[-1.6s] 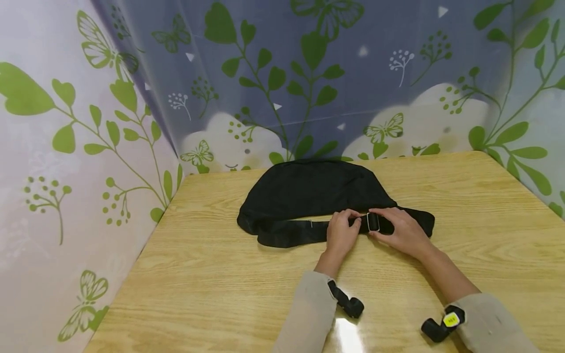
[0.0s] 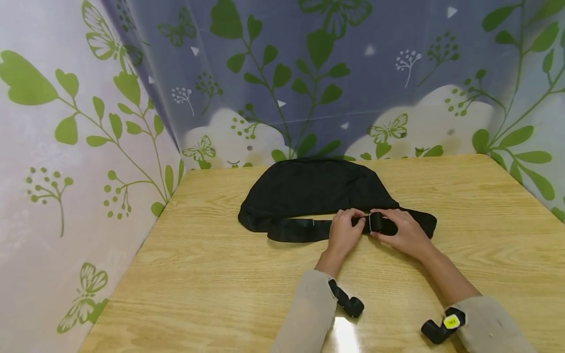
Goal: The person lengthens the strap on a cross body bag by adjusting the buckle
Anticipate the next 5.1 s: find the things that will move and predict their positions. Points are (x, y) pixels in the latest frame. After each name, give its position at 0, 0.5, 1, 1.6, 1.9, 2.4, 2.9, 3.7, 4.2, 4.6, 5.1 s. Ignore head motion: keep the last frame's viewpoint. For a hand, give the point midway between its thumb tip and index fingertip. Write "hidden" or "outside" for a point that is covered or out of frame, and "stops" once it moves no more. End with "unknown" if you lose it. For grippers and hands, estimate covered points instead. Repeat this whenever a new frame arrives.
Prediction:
left hand: (360, 214) (355, 214) (361, 213) (371, 219) (372, 220) (366, 220) (361, 217) (365, 221) (359, 216) (360, 216) (363, 214)
right hand: (369, 221) (369, 220) (369, 221) (374, 217) (376, 216) (376, 216) (381, 214) (374, 217) (380, 214) (384, 213) (369, 218)

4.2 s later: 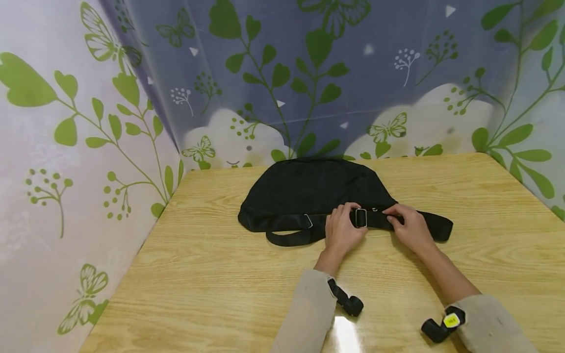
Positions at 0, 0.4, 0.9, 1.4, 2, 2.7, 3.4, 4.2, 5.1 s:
right hand: (380, 214) (384, 213) (368, 217) stops

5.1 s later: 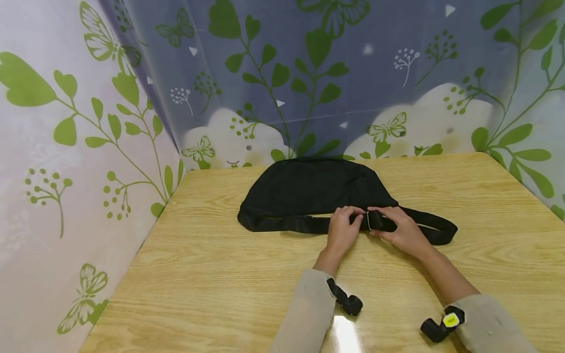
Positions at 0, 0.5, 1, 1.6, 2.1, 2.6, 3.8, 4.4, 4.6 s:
left hand: (360, 212) (354, 211) (358, 212) (359, 212) (362, 218) (370, 221) (362, 219) stops
right hand: (366, 219) (367, 218) (367, 219) (366, 220) (373, 218) (374, 218) stops

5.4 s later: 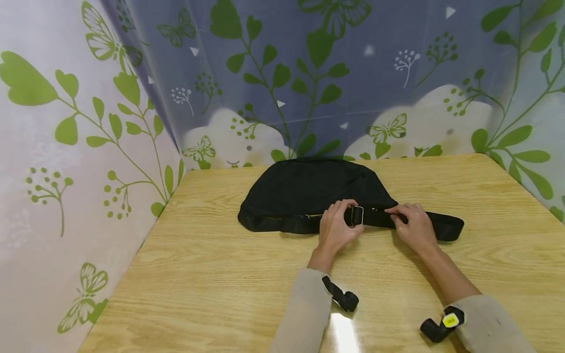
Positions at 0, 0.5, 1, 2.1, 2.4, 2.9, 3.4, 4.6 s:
left hand: (354, 212) (351, 211) (349, 211) (358, 225) (359, 226) (361, 227) (363, 227) (334, 230)
right hand: (384, 212) (386, 211) (388, 210) (396, 215) (395, 215) (382, 219) (377, 223) (362, 226)

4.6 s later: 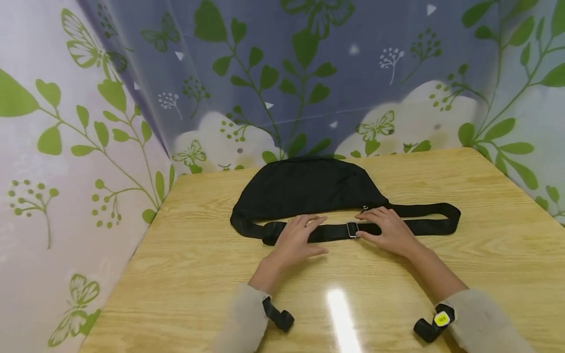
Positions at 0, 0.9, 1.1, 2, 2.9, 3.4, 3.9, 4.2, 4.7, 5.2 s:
left hand: (325, 229) (263, 234) (260, 234) (300, 245) (320, 263) (369, 278) (360, 328) (357, 335) (276, 219) (254, 219)
right hand: (353, 224) (372, 229) (379, 230) (368, 204) stops

